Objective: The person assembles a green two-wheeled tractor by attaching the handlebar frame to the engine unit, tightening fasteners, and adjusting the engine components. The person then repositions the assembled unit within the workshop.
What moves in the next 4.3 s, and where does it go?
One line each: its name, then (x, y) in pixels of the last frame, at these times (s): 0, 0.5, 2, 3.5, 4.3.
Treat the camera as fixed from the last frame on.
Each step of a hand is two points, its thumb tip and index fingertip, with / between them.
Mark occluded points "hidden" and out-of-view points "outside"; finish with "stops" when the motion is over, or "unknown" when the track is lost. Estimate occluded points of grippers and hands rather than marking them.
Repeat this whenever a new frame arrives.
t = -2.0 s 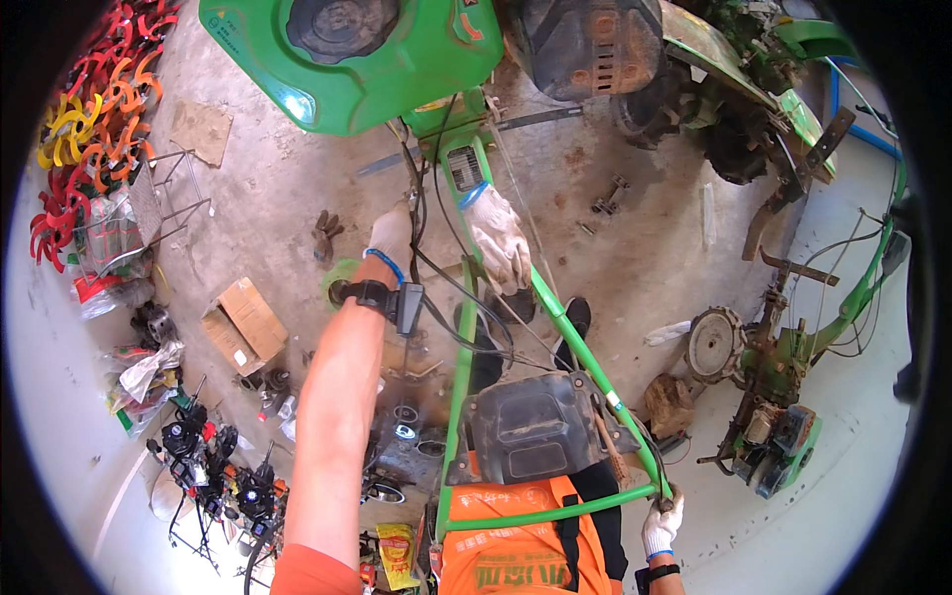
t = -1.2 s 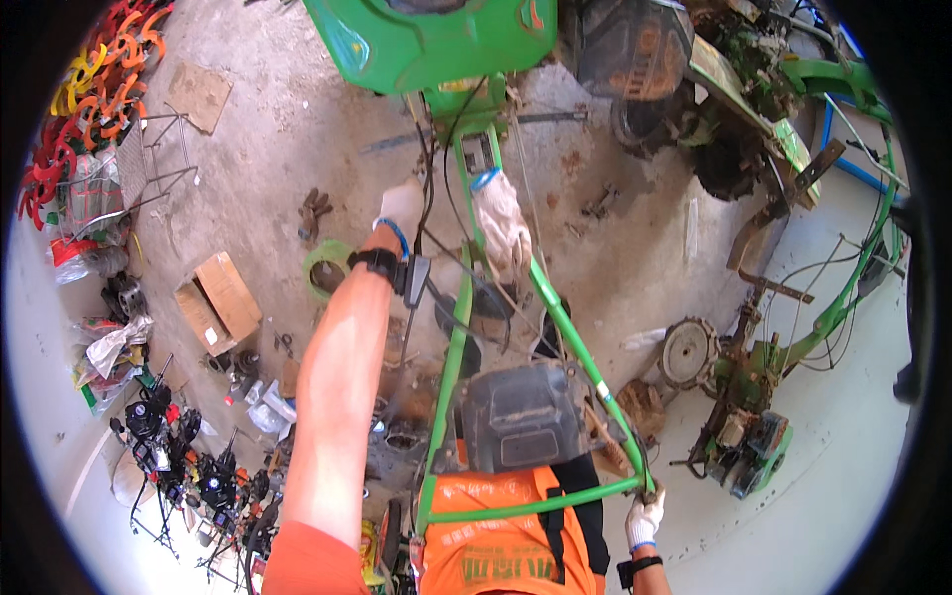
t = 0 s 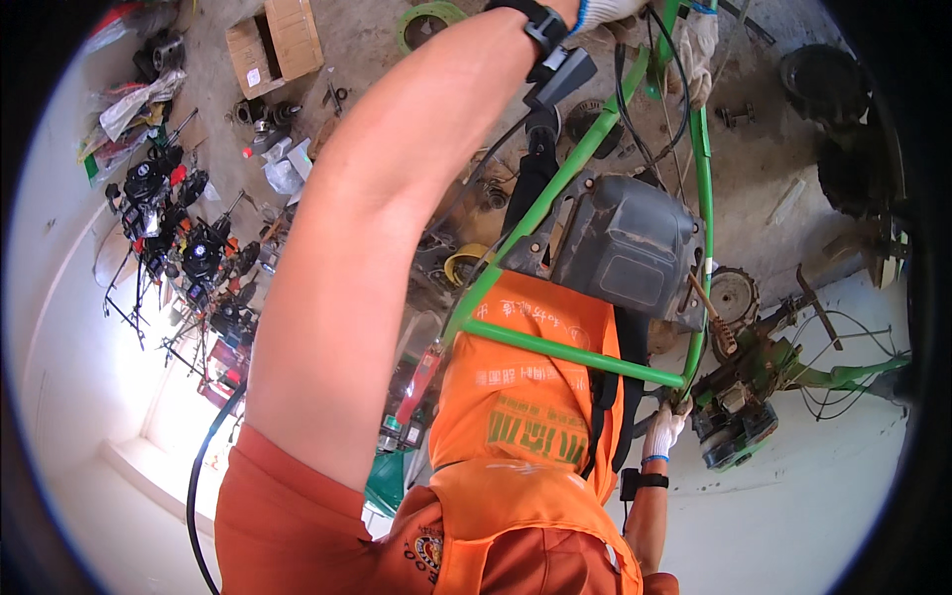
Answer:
green two-wheeled tractor: (666, 74) (670, 69) (636, 194) (696, 89) (701, 215)
left hand: outside/(631, 16) (433, 401)/(407, 343) (441, 378)/(441, 334) (456, 336)/(450, 335) (423, 358)/(417, 362)
right hand: (668, 399)/(687, 391) (670, 391)/(688, 383) (698, 370)/(707, 364) (658, 381)/(661, 376) (652, 402)/(655, 395)

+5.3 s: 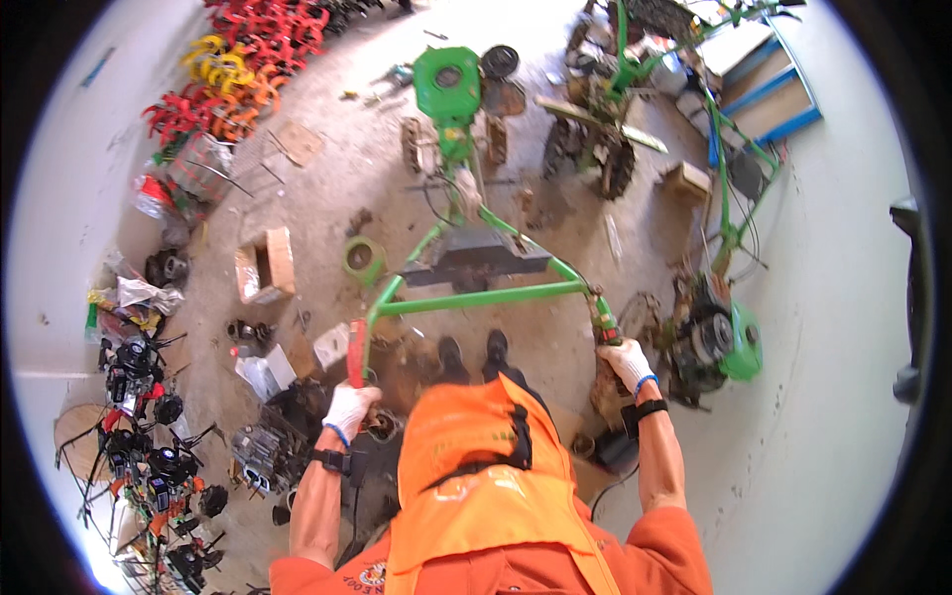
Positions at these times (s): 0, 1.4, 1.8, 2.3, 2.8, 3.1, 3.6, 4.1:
green two-wheeled tractor: (464, 190) (468, 174) (461, 180) (465, 218) (461, 206) (459, 215) (477, 265) (500, 286)
left hand: (378, 392)/(373, 395) (355, 396)/(352, 401) (370, 407)/(363, 409) (386, 431)/(381, 428) (385, 429)/(378, 425) (374, 411)/(370, 407) (412, 513)/(403, 504) (414, 501)/(410, 499)
right hand: (601, 349)/(603, 356) (650, 362)/(644, 361) (631, 382)/(632, 379) (614, 406)/(618, 404) (615, 404)/(616, 404) (616, 385)/(618, 387) (645, 466)/(648, 462) (642, 448)/(646, 450)

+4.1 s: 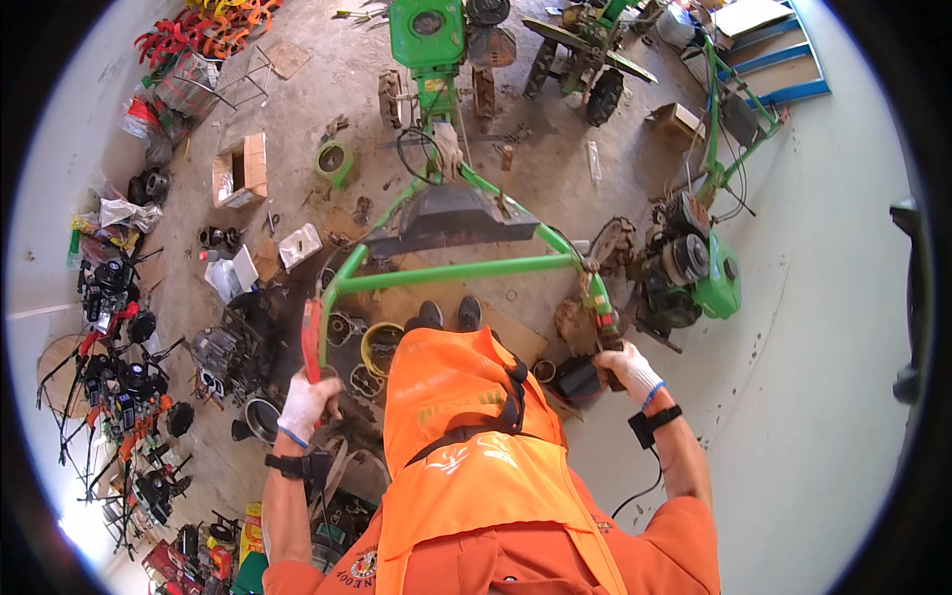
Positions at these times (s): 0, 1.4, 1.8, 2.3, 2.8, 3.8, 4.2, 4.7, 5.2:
green two-wheeled tractor: (445, 152) (521, 303) (521, 302) (488, 315) (477, 345) (475, 339) (454, 352) (476, 344) (468, 326)
left hand: (337, 381)/(334, 380) (313, 460)/(323, 446) (329, 455)/(330, 448) (369, 463)/(367, 461) (398, 513)/(396, 512) (425, 522)/(424, 517) (369, 516)/(368, 514) (419, 525)/(418, 525) (379, 523)/(377, 521)
right hand: (598, 359)/(603, 363) (588, 444)/(593, 445) (578, 443)/(586, 449) (590, 440)/(595, 444) (610, 473)/(613, 476) (628, 471)/(629, 460) (564, 504)/(569, 500) (620, 480)/(624, 473) (586, 503)/(588, 485)

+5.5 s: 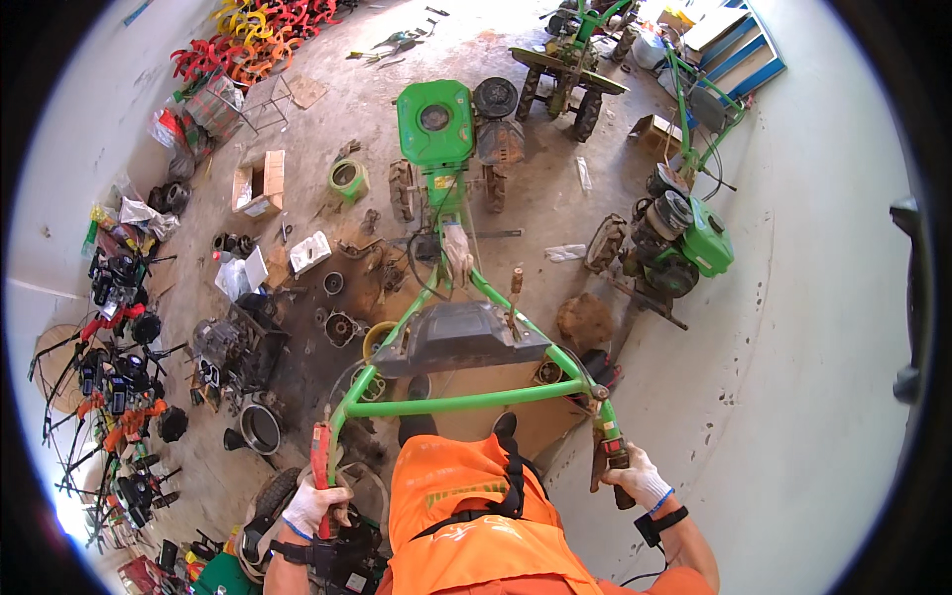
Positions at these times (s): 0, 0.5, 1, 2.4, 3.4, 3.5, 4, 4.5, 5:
green two-wheeled tractor: (454, 248) (457, 263) (463, 257) (479, 254) (446, 265) (447, 265) (452, 262) (457, 259) (476, 263)
left hand: (349, 492)/(345, 491) (375, 504)/(373, 505) (359, 512)/(357, 498) (448, 205)/(451, 213) (523, 326)/(522, 332) (511, 296)/(510, 313) (451, 297)/(444, 302) (382, 398)/(380, 421) (421, 411)/(422, 429)
right hand: (603, 477)/(612, 454) (590, 469)/(598, 464) (579, 481)/(591, 474) (578, 517)/(584, 496) (571, 516)/(580, 493) (571, 515)/(580, 494) (570, 505)/(580, 488) (572, 498)/(581, 485) (616, 470)/(628, 453)

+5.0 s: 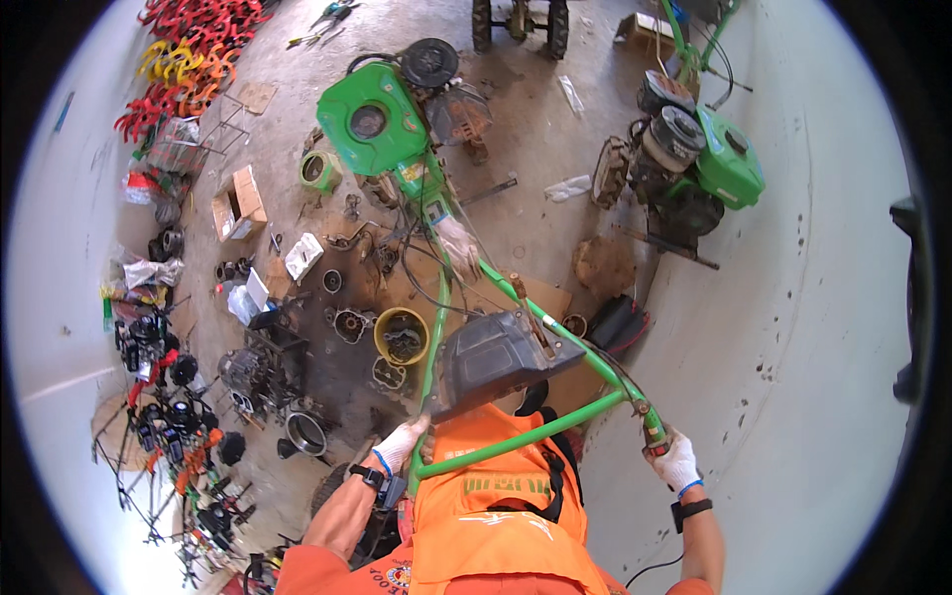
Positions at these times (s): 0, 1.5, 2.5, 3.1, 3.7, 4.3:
green two-wheeled tractor: (452, 242) (482, 222) (346, 344) (200, 364) (186, 361) (170, 317)
left hand: (426, 414)/(432, 430) (539, 532)/(542, 523) (363, 545)/(368, 521) (135, 443)/(171, 435) (111, 425)/(154, 390) (94, 420)/(143, 378)
right hand: (641, 450)/(656, 427) (747, 338)/(748, 317) (687, 433)/(704, 403) (798, 306)/(818, 210) (812, 268)/(828, 169) (829, 231)/(828, 130)

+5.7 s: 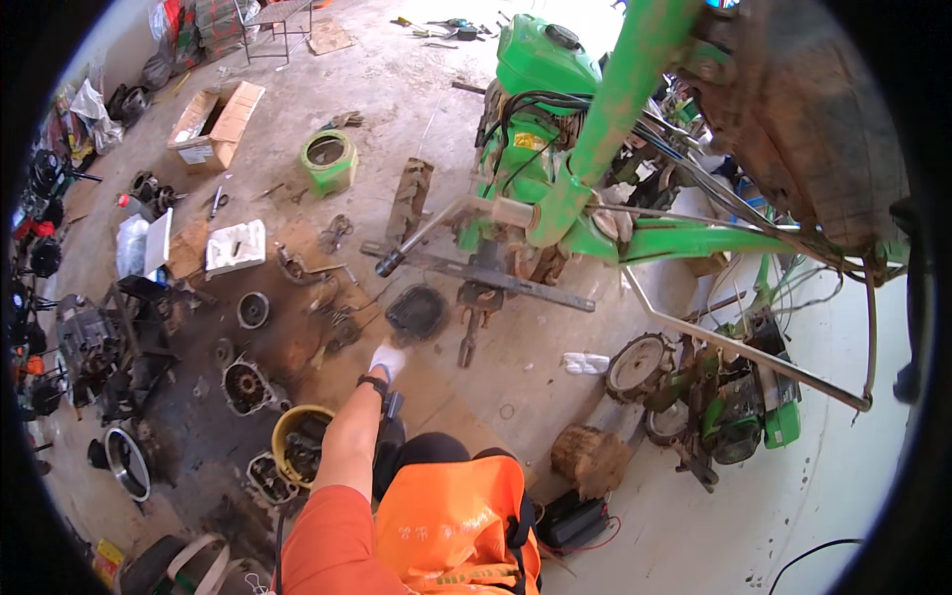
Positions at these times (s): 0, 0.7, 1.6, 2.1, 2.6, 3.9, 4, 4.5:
black plastic engine cover: (416, 312) (394, 333) (346, 378) stops
left hand: (412, 348)/(391, 333) (386, 345)/(380, 343) (317, 387)/(313, 383) (252, 229)/(260, 211) unknown

